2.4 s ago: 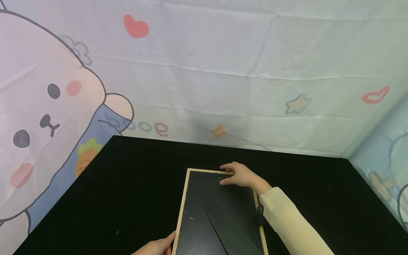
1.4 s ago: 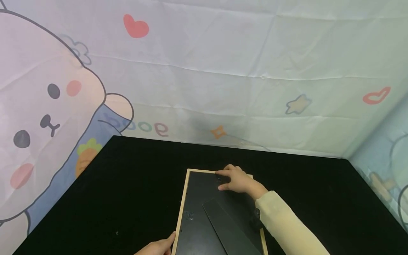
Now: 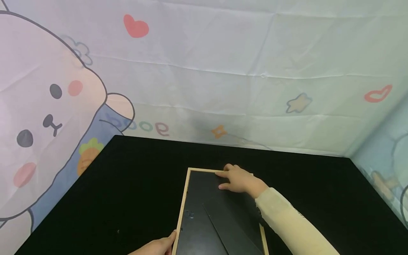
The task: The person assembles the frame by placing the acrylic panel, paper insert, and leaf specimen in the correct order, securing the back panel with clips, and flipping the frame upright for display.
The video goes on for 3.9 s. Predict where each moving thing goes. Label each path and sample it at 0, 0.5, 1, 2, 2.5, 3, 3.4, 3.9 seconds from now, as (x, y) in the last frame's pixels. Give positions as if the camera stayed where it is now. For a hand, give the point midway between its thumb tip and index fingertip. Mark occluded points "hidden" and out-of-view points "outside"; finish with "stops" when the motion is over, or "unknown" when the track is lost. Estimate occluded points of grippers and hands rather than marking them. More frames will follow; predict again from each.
wooden picture frame with leaves: (220, 215) (220, 215) (220, 215) (220, 215) (220, 213) (220, 188) (220, 162) (220, 146)
left hand: (179, 238) (176, 220) (182, 209) (185, 212) (182, 210) (182, 180) (182, 159) (183, 149)
right hand: (215, 176) (232, 176) (251, 195) (250, 208) (251, 203) (253, 174) (253, 153) (253, 142)

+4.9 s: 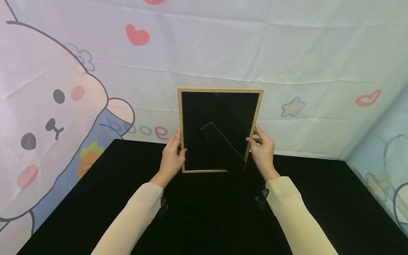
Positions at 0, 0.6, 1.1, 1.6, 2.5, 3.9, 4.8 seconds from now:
wooden picture frame with leaves: (217, 133) (217, 135) (217, 135) (217, 137) (217, 136) (218, 141) (220, 151)
left hand: (183, 138) (183, 138) (182, 122) (181, 117) (182, 116) (181, 127) (180, 143)
right hand: (247, 131) (246, 132) (246, 133) (246, 134) (245, 129) (228, 164) (225, 184)

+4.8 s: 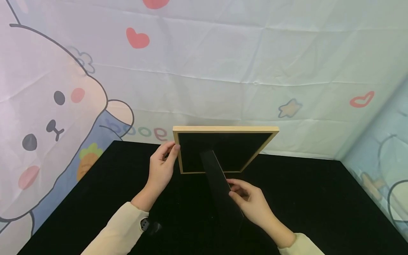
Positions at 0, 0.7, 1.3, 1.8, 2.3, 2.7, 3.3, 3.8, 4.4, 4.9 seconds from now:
wooden picture frame with leaves: (219, 151) (219, 154) (218, 154) (218, 154) (218, 153) (218, 154) (220, 153) (222, 154) (222, 155) (227, 162)
left hand: (180, 144) (180, 148) (177, 147) (178, 152) (181, 156) (182, 157) (182, 161) (182, 170) (188, 181) (200, 198)
right hand: (224, 184) (225, 187) (256, 156) (274, 137) (270, 135) (270, 134) (270, 128) (268, 121) (264, 115) (259, 112)

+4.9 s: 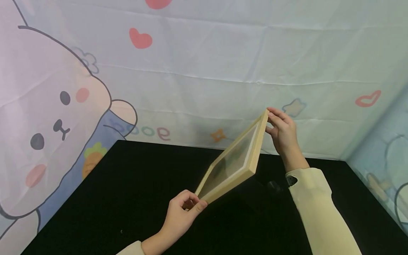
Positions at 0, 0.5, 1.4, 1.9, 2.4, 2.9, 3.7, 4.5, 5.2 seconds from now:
wooden picture frame with leaves: (230, 162) (234, 170) (237, 170) (236, 171) (236, 171) (236, 171) (236, 166) (230, 164) (230, 168)
left hand: (202, 197) (215, 211) (216, 203) (212, 160) (218, 144) (223, 148) (215, 146) (196, 150) (191, 164)
right hand: (262, 112) (258, 112) (263, 114) (286, 138) (285, 166) (273, 172) (277, 159) (279, 132) (272, 122)

